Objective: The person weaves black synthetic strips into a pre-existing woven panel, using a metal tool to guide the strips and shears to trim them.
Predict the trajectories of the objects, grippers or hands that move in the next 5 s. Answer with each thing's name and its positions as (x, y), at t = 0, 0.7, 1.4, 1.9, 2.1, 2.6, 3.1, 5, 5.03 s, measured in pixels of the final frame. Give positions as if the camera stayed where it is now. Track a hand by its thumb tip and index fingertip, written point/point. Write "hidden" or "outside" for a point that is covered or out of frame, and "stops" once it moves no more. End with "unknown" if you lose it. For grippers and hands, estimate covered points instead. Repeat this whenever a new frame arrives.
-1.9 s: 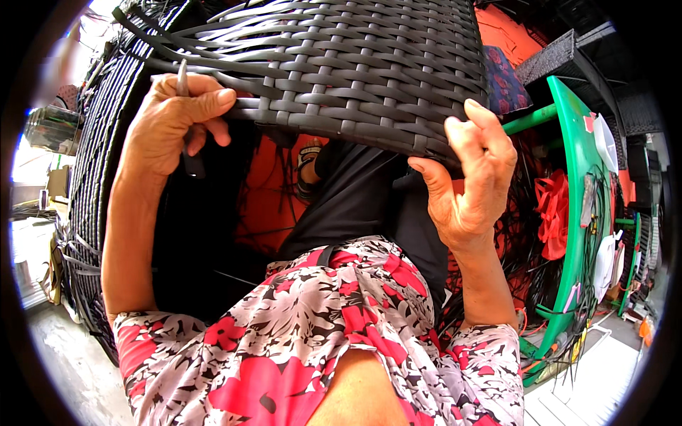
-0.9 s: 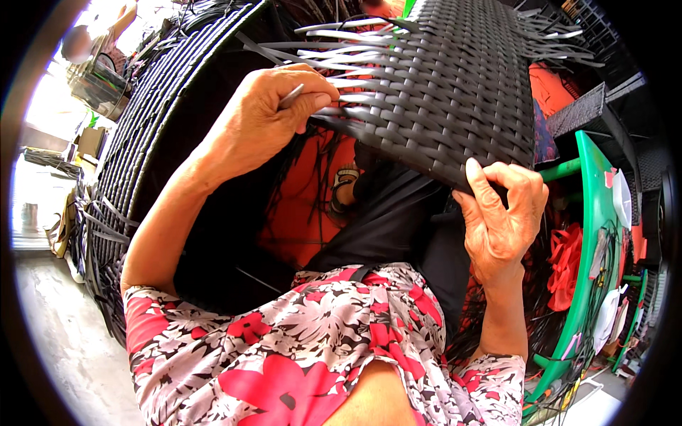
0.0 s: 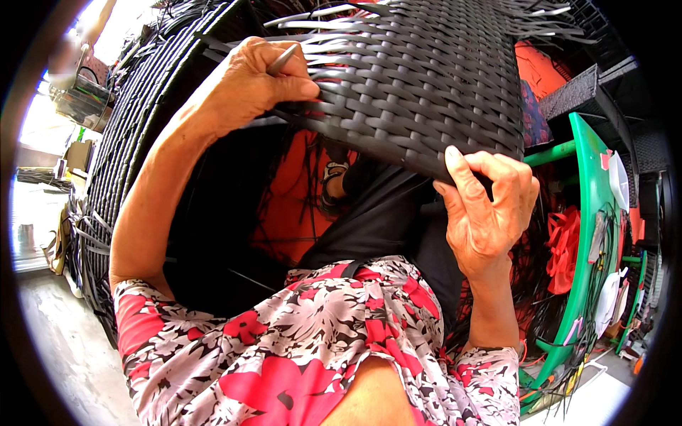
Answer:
black woven wicker panel: (421, 83) (429, 95) (429, 78) (425, 75) (435, 92) (435, 97) (431, 90) (491, 103) (508, 112)
metal weaving tool: (281, 62) (265, 90) (273, 78) (302, 76) (306, 74) (262, 69) (265, 75) hidden hidden
left hand: (321, 89)/(296, 96) (308, 97)/(296, 112) (307, 95)/(306, 101) (329, 88)/(327, 88) (331, 93)/(328, 94) (304, 80)/(283, 96) (310, 76)/(293, 99) (375, 153)/(374, 83) (379, 151)/(374, 80)
right hand: (438, 182)/(451, 149) (577, 91)/(577, 35) (508, 110)/(497, 89) (509, 114)/(498, 92) (517, 108)/(502, 83) (513, 112)/(514, 76) (471, 87)/(477, 37) (525, 192)/(550, 142) (531, 194)/(555, 146)

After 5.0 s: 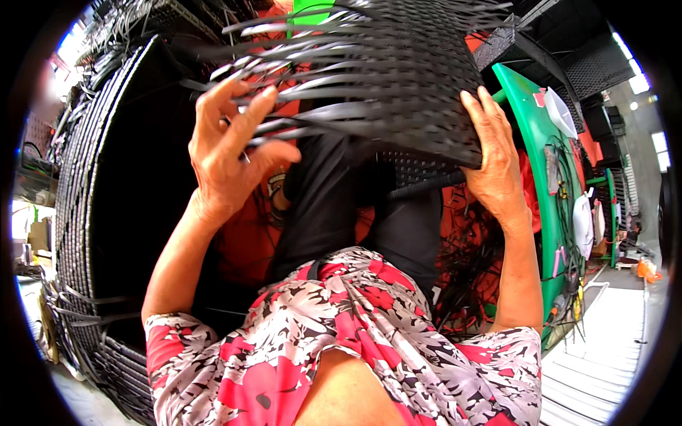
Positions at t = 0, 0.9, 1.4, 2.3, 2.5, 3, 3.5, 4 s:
black woven wicker panel: (410, 80) (484, 107) (545, 146) (545, 146) (545, 146) (545, 146) (545, 146) (462, 123)
metal weaving tool: hidden hidden (470, 281) (557, 217) hidden hidden hidden hidden
black synthetic strip: hidden (382, 111) (382, 111) (382, 111) (382, 111) (420, 137) (493, 108) (489, 142)
left hand: (298, 151)/(273, 90) (386, 238)/(391, 219) (513, 235)/(502, 270) (464, 189)/(459, 189) (468, 201)/(462, 213) (460, 130)/(466, 138) (451, 153)/(457, 154) (467, 152)/(471, 128)
right hand: (460, 147)/(467, 94) (497, 186)/(522, 153) (440, 288)/(442, 268) (538, 204)/(538, 199) (520, 215)/(522, 210) (500, 159)/(498, 144) (498, 134)/(502, 120) (535, 122)/(527, 110)

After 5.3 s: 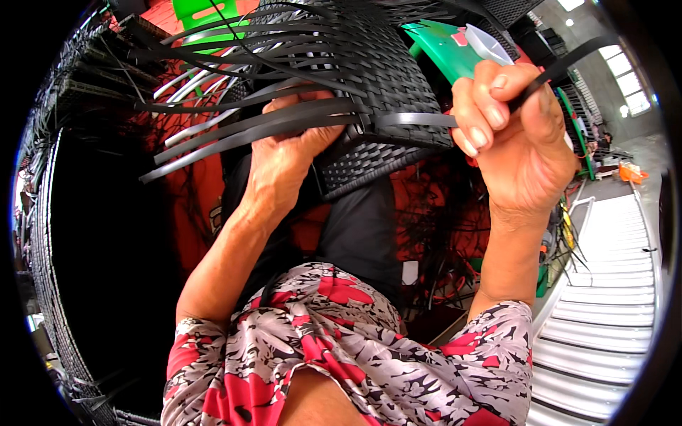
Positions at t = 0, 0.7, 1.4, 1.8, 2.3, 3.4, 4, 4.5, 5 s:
black woven wicker panel: (368, 80) (364, 139) (395, 117) (357, 79) (350, 90) (350, 90) (332, 99) (334, 85) (337, 69)
black synthetic strip: (442, 120) (234, 114) (229, 182) (230, 175) (245, 193) (247, 249) (312, 142) (306, 135) (314, 127)
left hand: (345, 116)/(330, 94) (303, 121)/(288, 101) (344, 130)/(328, 116) (348, 139)/(333, 133) (332, 233)/(317, 181) (326, 300)/(330, 253) (345, 135)/(352, 111) (372, 128)/(372, 116) (379, 104)/(355, 69)
right hand: (552, 107)/(495, 86) (185, 99)/(214, 133) (313, 52)/(275, 71) (419, 39)/(386, 52) (383, 84)/(367, 77) (350, 227)/(322, 203) (422, 125)/(416, 122) (413, 112)/(426, 134) (407, 137)/(422, 165)

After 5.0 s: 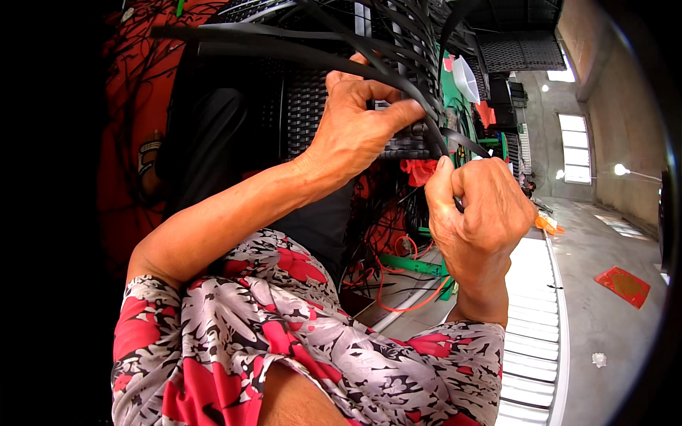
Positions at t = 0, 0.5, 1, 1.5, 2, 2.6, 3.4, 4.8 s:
black woven wicker panel: (394, 64) (404, 70) (409, 70) (409, 68) (403, 81) (403, 81) (422, 67) (416, 79)
black synthetic strip: (439, 141) (442, 147) (447, 147) (443, 131) (340, 111) (310, 170) (432, 116) (431, 134)
left hand: (410, 113)/(401, 70) (420, 113)/(417, 98) (429, 112)/(407, 79) (427, 113)/(418, 92) (271, 104)/(266, 113) (282, 179)/(282, 182) (399, 90)/(420, 76) (393, 123)/(425, 105)
right hand: (448, 163)/(463, 194) (411, 178)/(434, 210) (420, 169)/(458, 199) (453, 134)/(475, 159) (533, 163)/(549, 164) (342, 173)/(342, 141) (456, 147)/(457, 132) (463, 150)/(454, 138)

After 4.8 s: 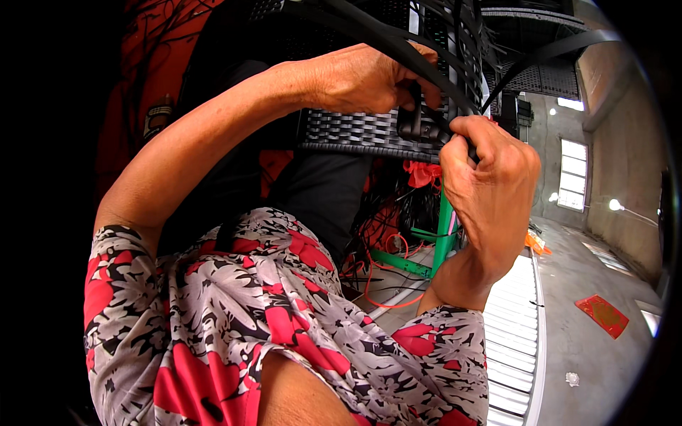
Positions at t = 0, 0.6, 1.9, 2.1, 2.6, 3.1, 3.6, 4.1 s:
black woven wicker panel: (432, 69) (427, 69) (453, 60) (456, 57) (470, 53) (485, 47) (512, 59) (507, 53)
black synthetic strip: (439, 122) (427, 104) (431, 103) (439, 103) (444, 105) (449, 96) (420, 87) (425, 96)
left hand: (403, 108)/(436, 96) (410, 92)/(399, 88) (397, 85)/(413, 77) (419, 98)/(429, 86) (433, 101)/(432, 85) (445, 95)/(438, 84) (476, 83)/(462, 64) (418, 105)/(439, 85)
right hand: (468, 140)/(461, 128) (449, 130)/(452, 129) (494, 130)/(499, 120) (477, 130)/(482, 117) (460, 120)/(475, 99) (460, 110)/(478, 85) (416, 89)/(444, 78) (483, 94)/(471, 109)

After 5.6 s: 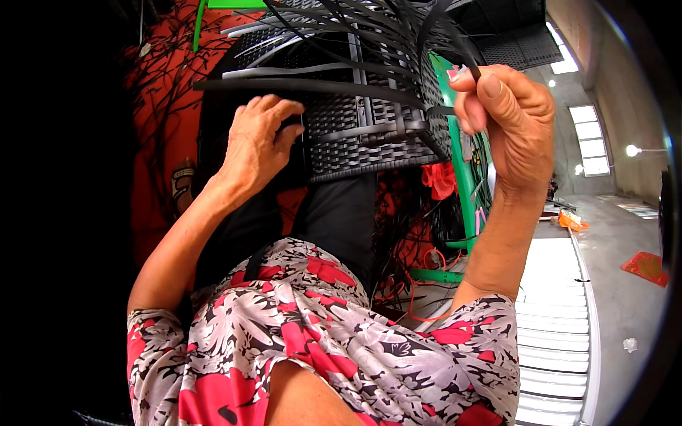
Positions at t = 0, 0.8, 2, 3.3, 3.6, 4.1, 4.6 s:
black woven wicker panel: (378, 85) (385, 88) (360, 86) (423, 98) (461, 105) (436, 109) (428, 104)
black synthetic strip: (445, 111) (421, 128) (410, 136) (430, 128) (400, 136) (323, 126) (317, 129)
left hand: (295, 123)/(297, 112) (383, 107)/(385, 102) (401, 102)/(394, 98) (381, 102)/(382, 89) (392, 108)/(394, 97) (366, 99)/(373, 97) (366, 101)/(369, 90)
right hand: (478, 82)/(456, 78) (445, 139)/(442, 128) (422, 160)/(418, 143) (465, 99)/(467, 118) (384, 212)/(384, 197) (225, 174)/(239, 163) (226, 183)/(231, 167)

